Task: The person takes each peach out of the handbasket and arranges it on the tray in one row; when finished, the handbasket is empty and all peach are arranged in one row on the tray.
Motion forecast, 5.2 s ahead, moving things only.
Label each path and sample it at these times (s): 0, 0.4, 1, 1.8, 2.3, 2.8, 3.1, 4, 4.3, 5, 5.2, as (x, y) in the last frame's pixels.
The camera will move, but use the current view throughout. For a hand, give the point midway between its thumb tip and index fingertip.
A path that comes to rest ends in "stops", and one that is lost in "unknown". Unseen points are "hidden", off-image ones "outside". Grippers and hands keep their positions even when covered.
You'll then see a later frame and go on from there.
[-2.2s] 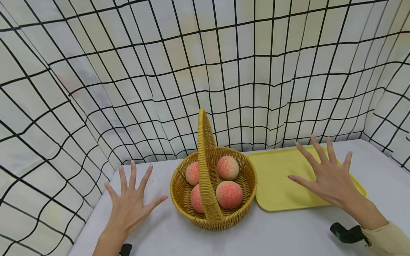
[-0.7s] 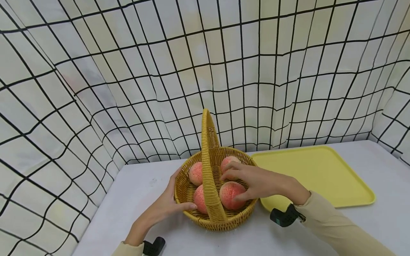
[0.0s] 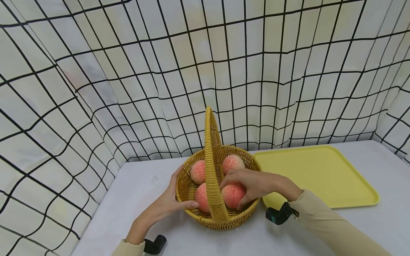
pink peach: (234, 195) (236, 188) (271, 160) (273, 172) stops
right hand: (220, 199) (222, 191) (255, 163) (258, 172) (256, 171) (262, 165) (256, 160) (195, 193) (191, 199) stops

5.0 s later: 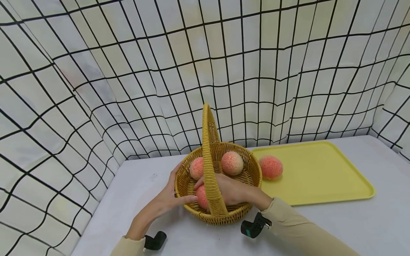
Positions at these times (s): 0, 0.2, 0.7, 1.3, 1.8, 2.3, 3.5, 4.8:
pink peach: (206, 195) (207, 195) (231, 167) (291, 153) (301, 164) (296, 167) stops
right hand: (191, 197) (191, 196) (215, 170) (277, 153) (286, 164) (281, 168) (282, 165) (215, 151)

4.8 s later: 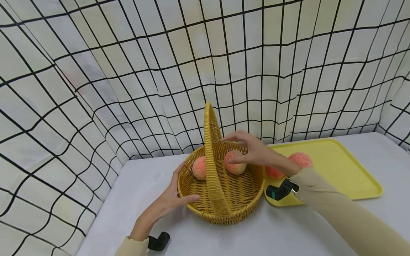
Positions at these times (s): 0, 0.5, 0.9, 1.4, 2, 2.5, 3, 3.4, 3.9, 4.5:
pink and cream peach: (235, 162) (234, 163) (233, 171) (229, 178) (229, 178) (265, 155) (325, 148) (330, 156) (326, 163) (326, 163)
right hand: (218, 150) (217, 163) (219, 170) (215, 180) (215, 181) (251, 157) (308, 148) (314, 156) (310, 162) (310, 160)

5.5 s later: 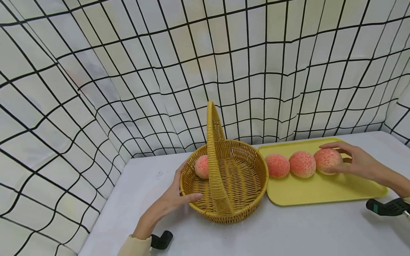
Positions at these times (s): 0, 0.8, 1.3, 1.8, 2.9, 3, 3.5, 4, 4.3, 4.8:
pink and cream peach: (204, 167) (204, 167) (204, 167) (204, 167) (205, 171) (206, 171) (245, 161) (340, 143) (369, 135) (366, 155)
right hand: (313, 158) (273, 138) (203, 147) (189, 159) (193, 171) (193, 171) (229, 163) (322, 142) (349, 134) (345, 154)

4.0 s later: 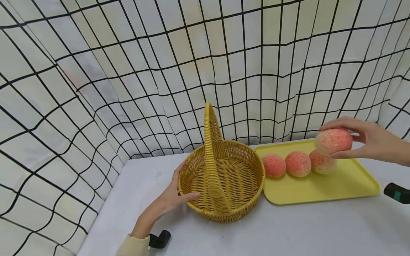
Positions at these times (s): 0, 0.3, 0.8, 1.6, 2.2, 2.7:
pink and cream peach: (334, 142) (362, 135) (359, 154) (351, 159) stops
right hand: (317, 142) (343, 134) (339, 154) stops

